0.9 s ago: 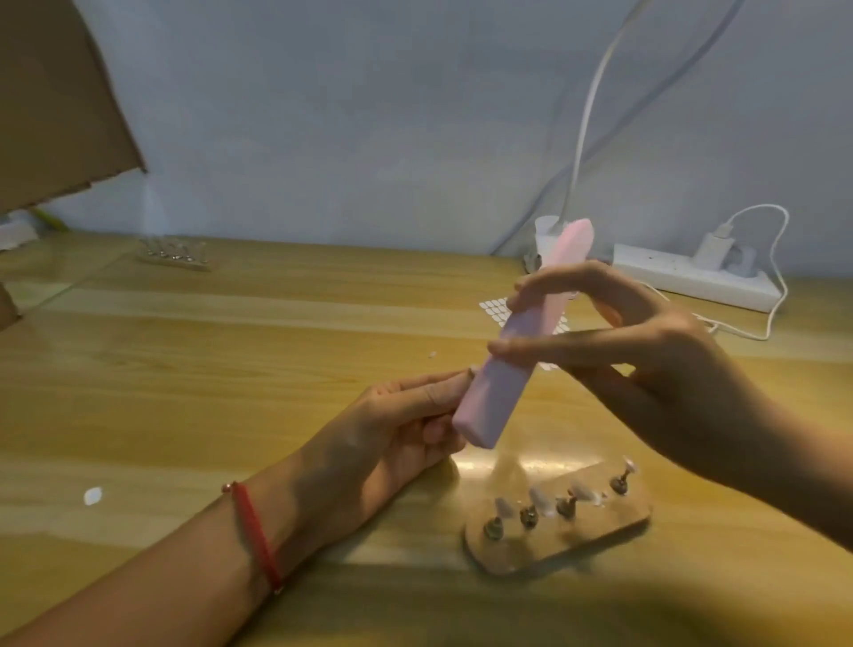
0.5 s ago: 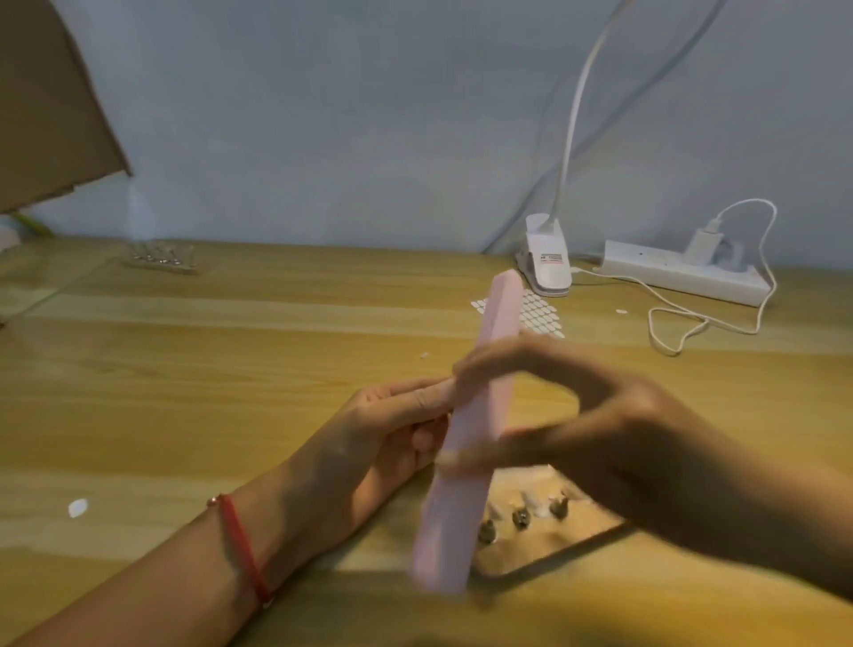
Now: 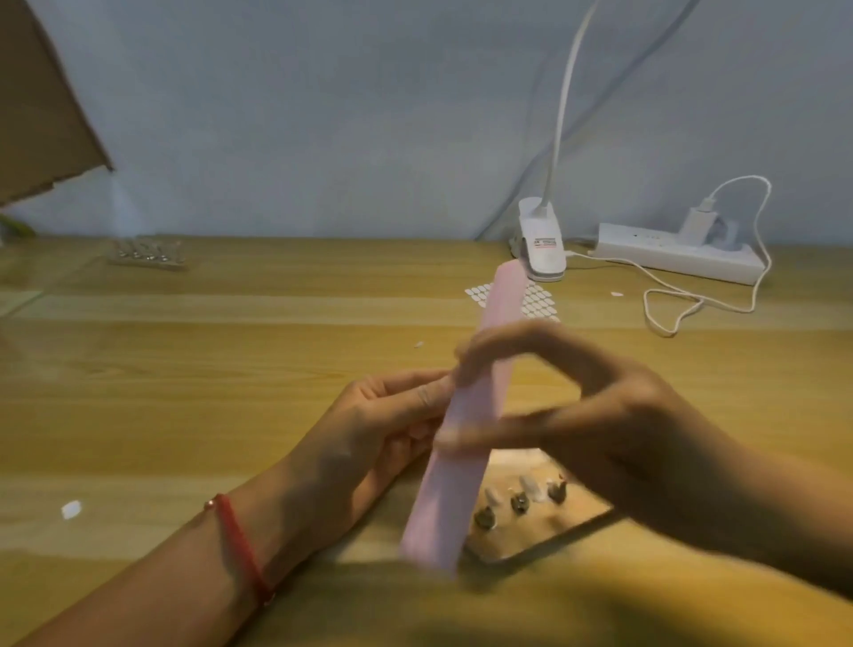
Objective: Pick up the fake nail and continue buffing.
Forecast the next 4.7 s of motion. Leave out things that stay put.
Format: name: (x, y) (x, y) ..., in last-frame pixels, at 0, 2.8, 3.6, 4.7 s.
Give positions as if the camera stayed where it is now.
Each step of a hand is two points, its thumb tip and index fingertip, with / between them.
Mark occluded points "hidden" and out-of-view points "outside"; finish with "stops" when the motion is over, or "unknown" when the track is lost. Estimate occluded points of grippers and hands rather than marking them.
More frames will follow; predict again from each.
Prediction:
pink nail buffer: (468, 416) hidden (480, 395) (459, 409)

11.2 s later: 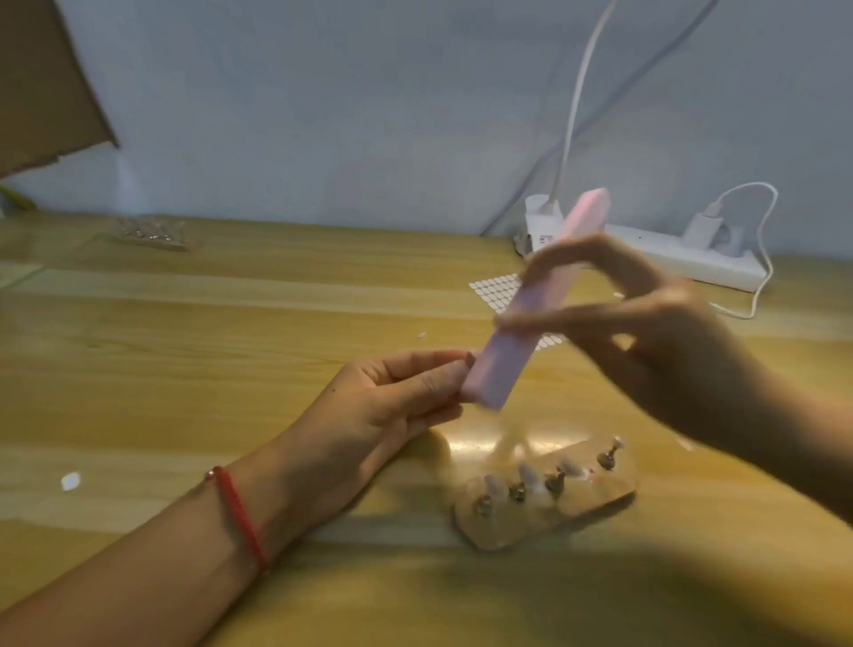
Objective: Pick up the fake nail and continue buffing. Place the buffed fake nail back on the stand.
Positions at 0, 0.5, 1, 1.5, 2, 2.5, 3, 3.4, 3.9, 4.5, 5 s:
fake nail on metal peg: (475, 356) (477, 369) (490, 383) (610, 421) (601, 460) (598, 459) (574, 481) stops
small translucent fake nail: (618, 443) (618, 443) (618, 443) (618, 443) (618, 443) (618, 443) (618, 443) (618, 443) (627, 477) (523, 383) (486, 358)
metal nail holder peg: (608, 459) (608, 459) (608, 459) (608, 459) (608, 459) (608, 459) (608, 459) (598, 481) (608, 487) (502, 399) (481, 370)
oblong nail display stand: (546, 496) (546, 496) (546, 496) (546, 496) (546, 496) (546, 496) (532, 500) (521, 503) stops
left hand: (476, 394)/(487, 365) (474, 398)/(455, 357) (480, 414)/(456, 351) (473, 394)/(465, 352) (471, 401)/(462, 360) (474, 402)/(463, 363) (470, 396)/(462, 365) (471, 403)/(462, 365) (458, 383)/(458, 363) (507, 443)/(482, 388) (489, 373)/(491, 366)

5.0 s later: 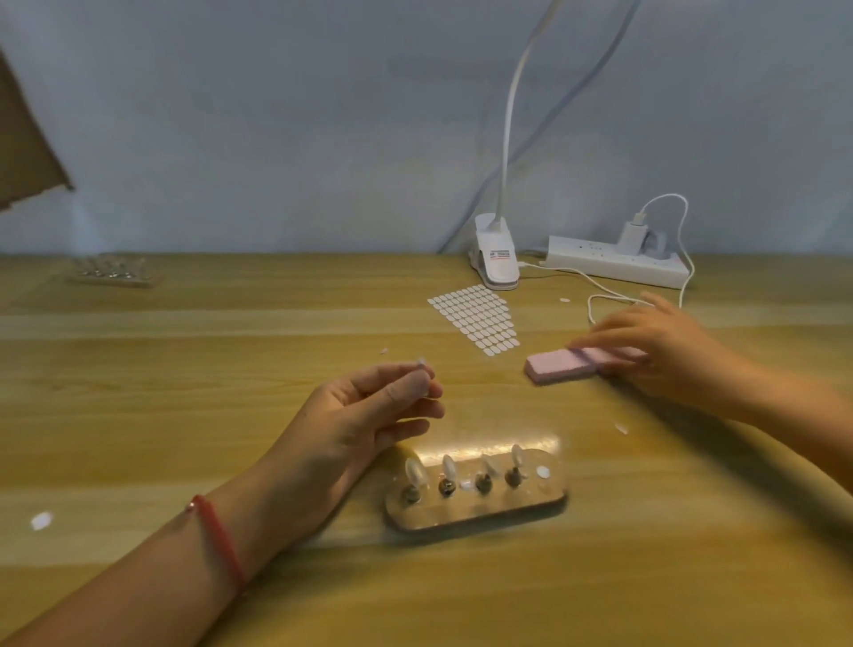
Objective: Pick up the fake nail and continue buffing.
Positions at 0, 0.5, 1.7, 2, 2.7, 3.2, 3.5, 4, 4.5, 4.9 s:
pink nail buffer: (594, 358) (486, 391) (497, 379) (485, 381) (493, 377) (562, 350) (570, 371) (591, 380) stops
small translucent fake nail: (425, 364) hidden hidden hidden hidden hidden hidden hidden (410, 352) (402, 357)
metal nail holder peg: (426, 376) hidden hidden hidden hidden (418, 358) (350, 323) (358, 335) (411, 361) (410, 362)
left hand: (432, 378)/(439, 372) (434, 406)/(457, 387) (441, 401)/(436, 385) (431, 385)/(431, 387) (419, 380)/(430, 380) (409, 374)/(423, 355) (349, 339)/(367, 328) (359, 341)/(375, 328) (409, 369)/(423, 360) (410, 373)/(420, 360)
right hand: (598, 370)/(566, 337) (497, 431)/(446, 368) (494, 414)/(451, 367) (481, 412)/(445, 366) (495, 420)/(452, 370) (554, 366)/(520, 333) (521, 380)/(480, 359) (390, 449)/(377, 455) (423, 347)/(408, 333) (430, 355)/(415, 343)

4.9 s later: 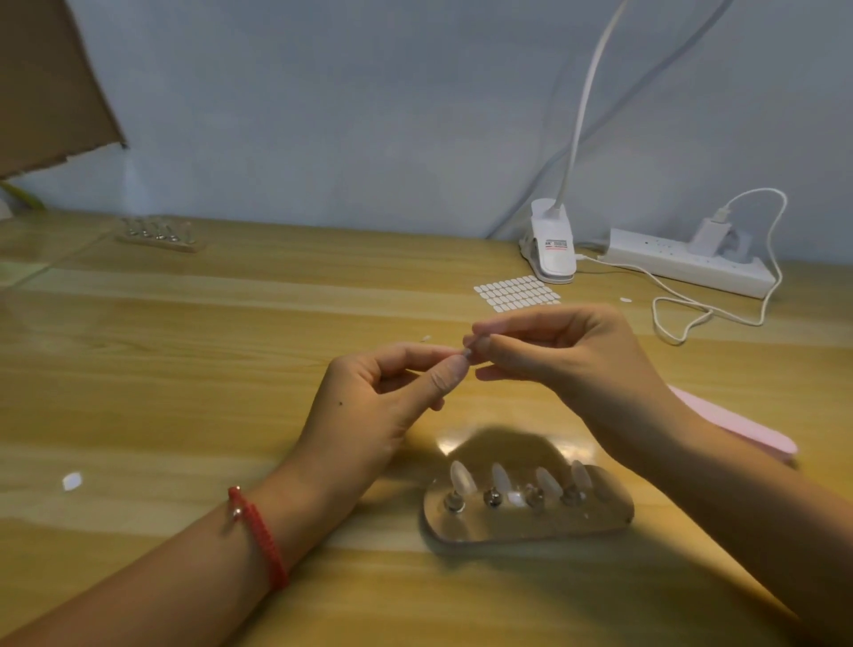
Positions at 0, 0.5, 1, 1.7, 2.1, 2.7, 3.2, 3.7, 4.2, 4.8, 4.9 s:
small translucent fake nail: (468, 350) (462, 350) (460, 361) (460, 339) (475, 354) (497, 376) (515, 405) hidden hidden hidden (527, 362)
metal nail holder peg: (465, 355) (458, 352) (456, 362) (455, 344) (469, 358) (491, 380) (494, 375) (496, 371) (475, 359) (490, 368) (491, 371)
left hand: (465, 367)/(474, 353) (458, 361)/(464, 352) (459, 369)/(464, 358) (459, 354)/(466, 327) (474, 364)/(474, 332) (492, 381)/(505, 363) (507, 398)/(518, 403) (513, 385)/(508, 365) (472, 373)/(483, 354) (485, 387)/(500, 356) (485, 392)/(500, 365)
right hand: (489, 348)/(469, 334) (472, 362)/(461, 341) (462, 371)/(452, 356) (486, 314)/(450, 300) (461, 356)/(418, 313) (504, 288)/(432, 316) (462, 326)/(422, 275) (577, 287)/(532, 248) (651, 400)/(614, 376) (562, 400)/(544, 382) (545, 383)/(518, 364)

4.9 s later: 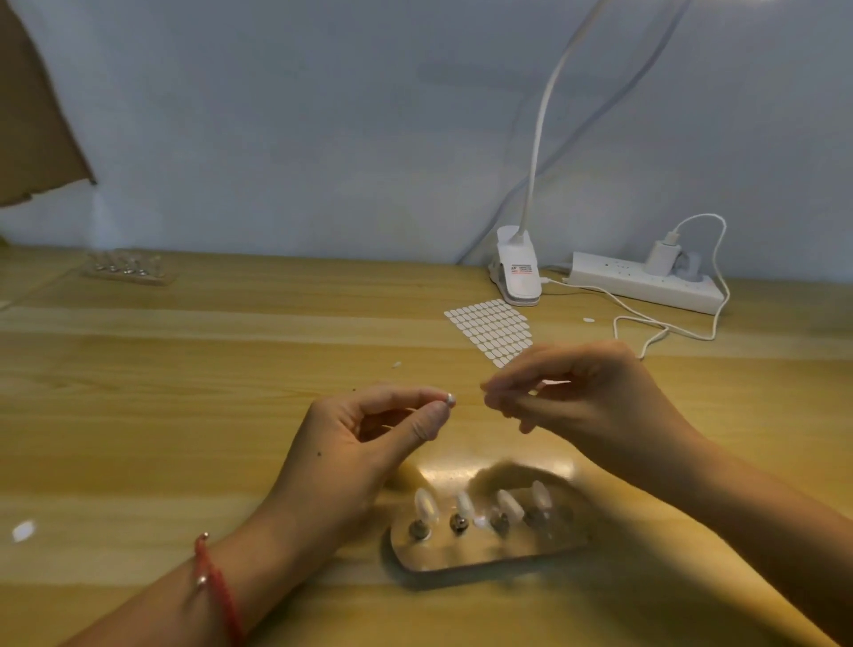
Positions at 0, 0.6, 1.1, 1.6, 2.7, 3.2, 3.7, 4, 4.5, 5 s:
pink nail buffer: (628, 417) (628, 417) (628, 417) (628, 417) (628, 417) (617, 402) (607, 388) (511, 419) (516, 427) (517, 433)
small translucent fake nail: (486, 388) (467, 410) (462, 407) (456, 413) hidden (465, 415) (444, 383) (441, 390) hidden hidden
metal nail holder peg: (450, 399) (464, 418) (457, 412) (450, 418) hidden (460, 420) (440, 391) (438, 394) hidden hidden
left hand: (444, 420)/(460, 392) (468, 434)/(472, 409) (456, 430)/(463, 405) (455, 435)/(461, 412) (468, 437)/(474, 402) (466, 424)/(474, 401) (443, 403)/(454, 374) (435, 405)/(451, 380) (437, 406)/(457, 384) (437, 405)/(454, 407)
right hand: (502, 408)/(479, 390) (477, 409)/(471, 378) (463, 416)/(471, 388) (466, 428)/(468, 418) (466, 441)/(444, 348) (486, 402)/(451, 312) (585, 374)/(559, 329) (513, 464)/(475, 392) (511, 466)/(474, 405) (515, 471)/(472, 413)

